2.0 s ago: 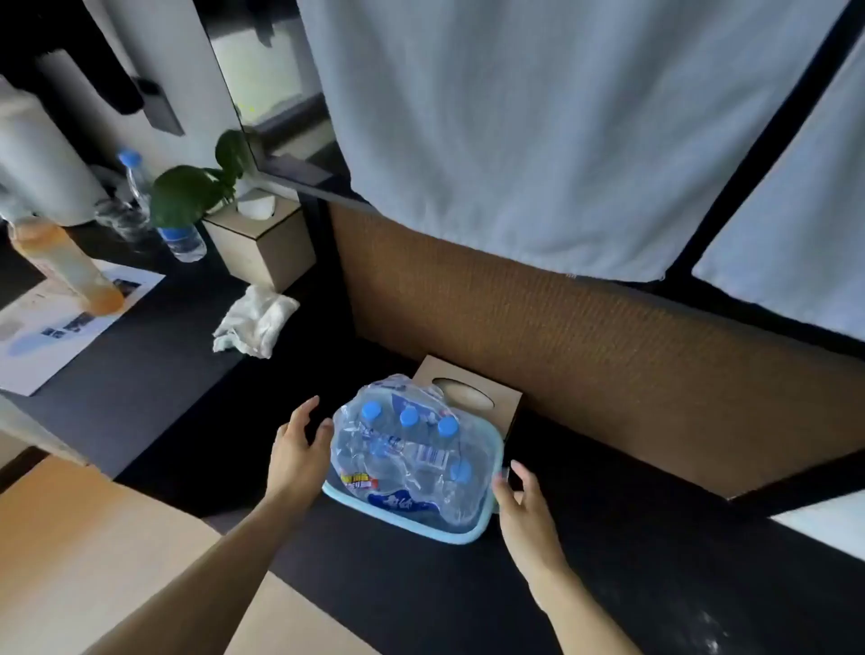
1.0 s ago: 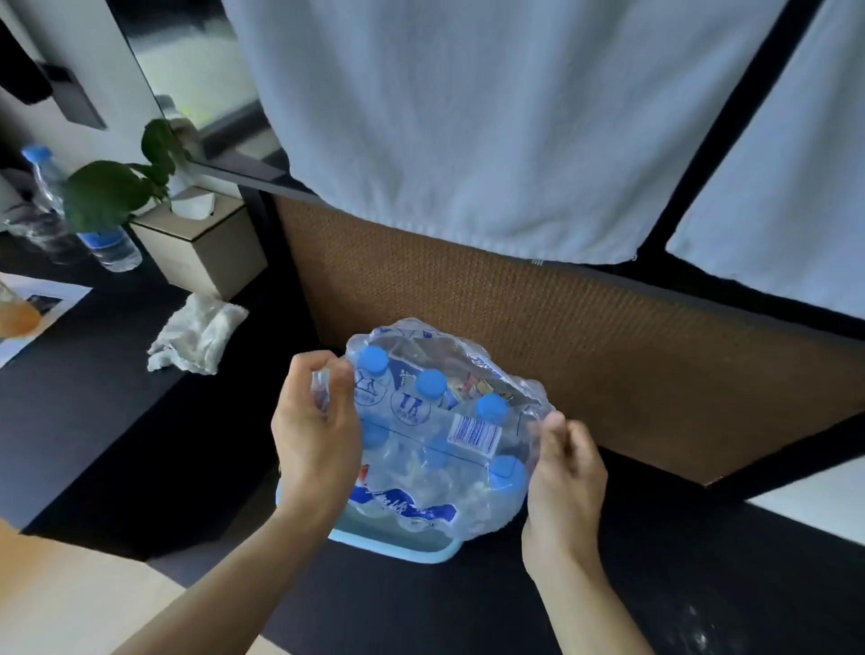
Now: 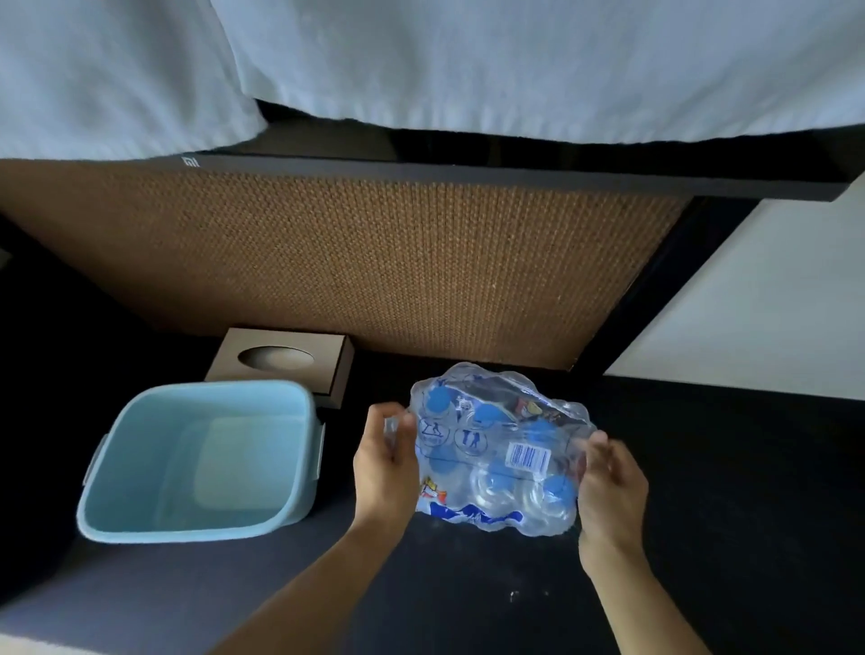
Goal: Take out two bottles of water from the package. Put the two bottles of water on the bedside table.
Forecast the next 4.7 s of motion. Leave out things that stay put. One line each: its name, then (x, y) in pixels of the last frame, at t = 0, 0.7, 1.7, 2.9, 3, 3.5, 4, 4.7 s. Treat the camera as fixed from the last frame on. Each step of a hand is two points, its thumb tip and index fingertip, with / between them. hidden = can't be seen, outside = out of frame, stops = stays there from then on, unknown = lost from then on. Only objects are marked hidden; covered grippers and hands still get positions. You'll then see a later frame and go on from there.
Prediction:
plastic-wrapped pack of water bottles: (496, 450) (482, 460) (474, 479) hidden hidden hidden hidden hidden
water bottle with blue cap: (435, 416) (423, 433) (430, 407) hidden hidden hidden hidden hidden
water bottle with blue cap: (484, 429) (471, 435) (488, 407) hidden hidden hidden hidden hidden
water bottle with blue cap: (441, 473) (435, 483) (439, 491) hidden hidden hidden hidden hidden
left hand: (408, 414)/(410, 423) (401, 442)/(396, 425) (460, 401)/(442, 374) unknown
right hand: (593, 434)/(572, 455) (581, 442)/(583, 439) (469, 392)/(502, 397) unknown

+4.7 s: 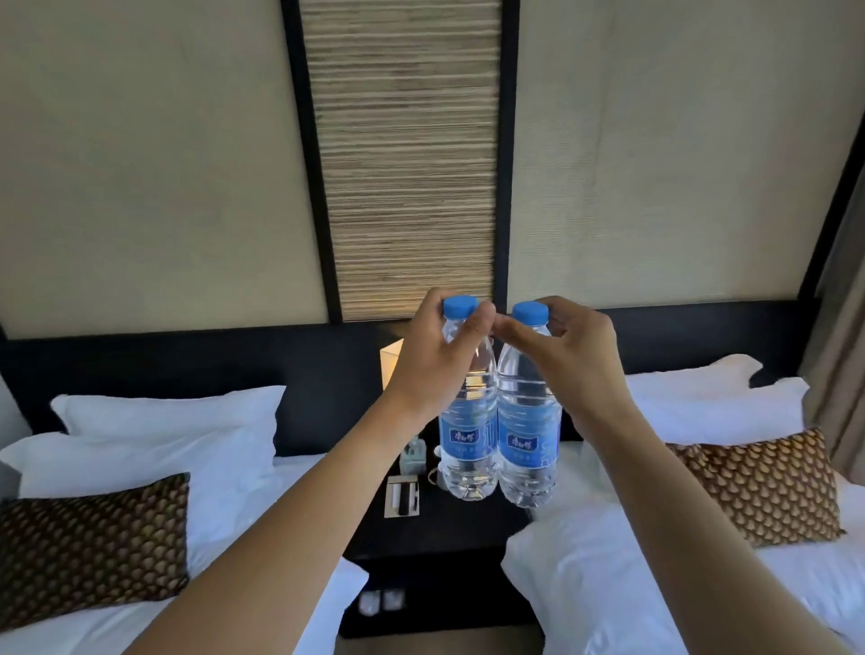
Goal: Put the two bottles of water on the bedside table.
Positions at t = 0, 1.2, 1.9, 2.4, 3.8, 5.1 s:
water bottle with blue cap: (466, 401) (472, 450) (468, 437) stops
water bottle with blue cap: (528, 406) (491, 451) (485, 439) stops
left hand: (488, 306)/(477, 314) (483, 437)/(476, 434) (476, 424)/(471, 422) (473, 436)/(467, 419) stops
right hand: (491, 309)/(508, 325) (482, 434)/(489, 434) (480, 422)/(482, 424) (481, 436)/(480, 424) (481, 433)/(483, 426) (477, 435)/(490, 424)

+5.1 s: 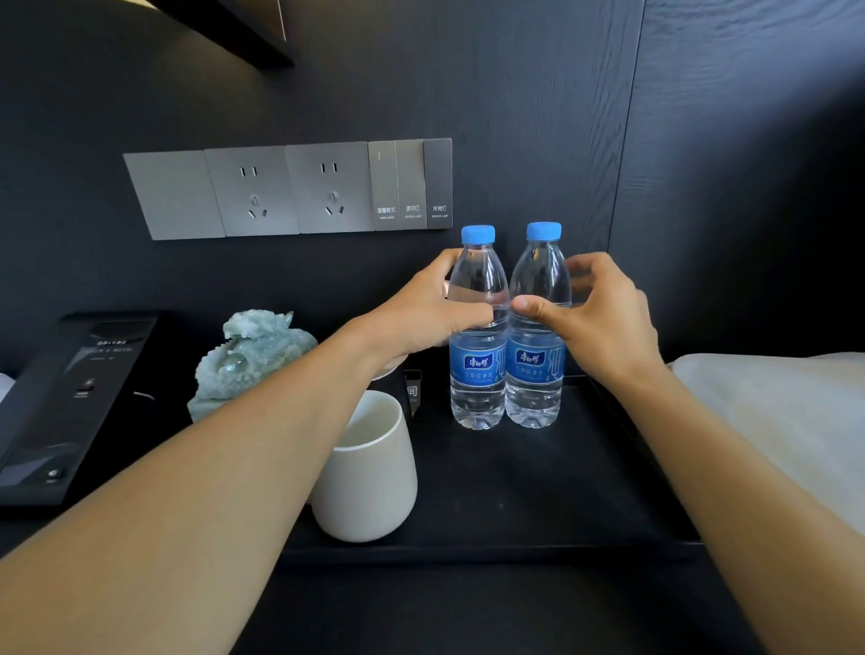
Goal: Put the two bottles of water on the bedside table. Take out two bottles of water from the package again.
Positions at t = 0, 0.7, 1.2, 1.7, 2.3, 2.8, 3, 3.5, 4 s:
left hand: (499, 319)/(494, 261) (494, 272)/(472, 207) unknown
right hand: (513, 296)/(563, 265) (596, 219)/(603, 230) unknown

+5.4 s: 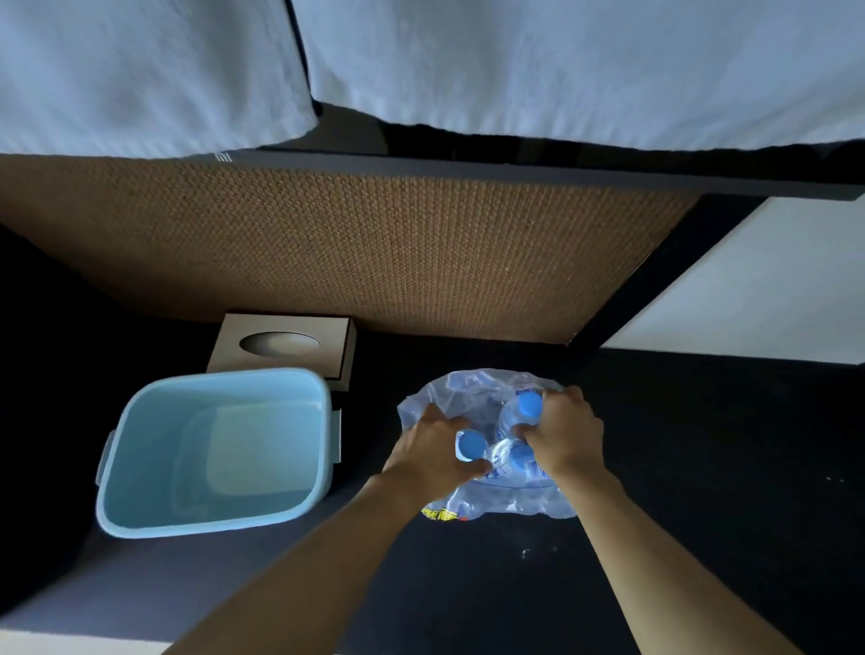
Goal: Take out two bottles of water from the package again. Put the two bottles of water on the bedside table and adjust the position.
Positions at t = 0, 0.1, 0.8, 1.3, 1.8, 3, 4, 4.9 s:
water bottle with blue cap: (468, 456) (467, 456) outside hidden hidden hidden hidden hidden
water bottle with blue cap: (520, 421) (521, 421) outside hidden hidden hidden hidden hidden

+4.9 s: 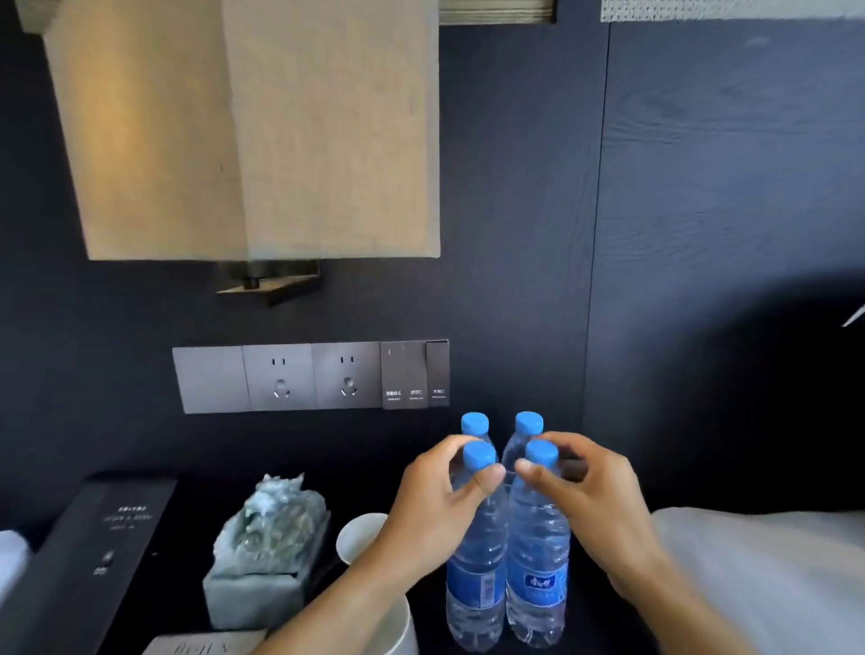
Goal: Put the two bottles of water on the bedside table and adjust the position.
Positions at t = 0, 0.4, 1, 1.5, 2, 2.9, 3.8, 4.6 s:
left hand: (503, 466)/(496, 451) (475, 461)/(485, 430) (477, 466)/(473, 438) (489, 490)/(471, 442) (481, 474)/(479, 435) (474, 512)/(467, 439) (498, 512)/(459, 479) (490, 527)/(461, 468)
right hand: (516, 469)/(527, 447) (532, 468)/(527, 443) (518, 478)/(534, 448) (519, 478)/(540, 448) (522, 474)/(548, 455) (534, 470)/(536, 438) (525, 477)/(534, 453) (529, 479)/(533, 451)

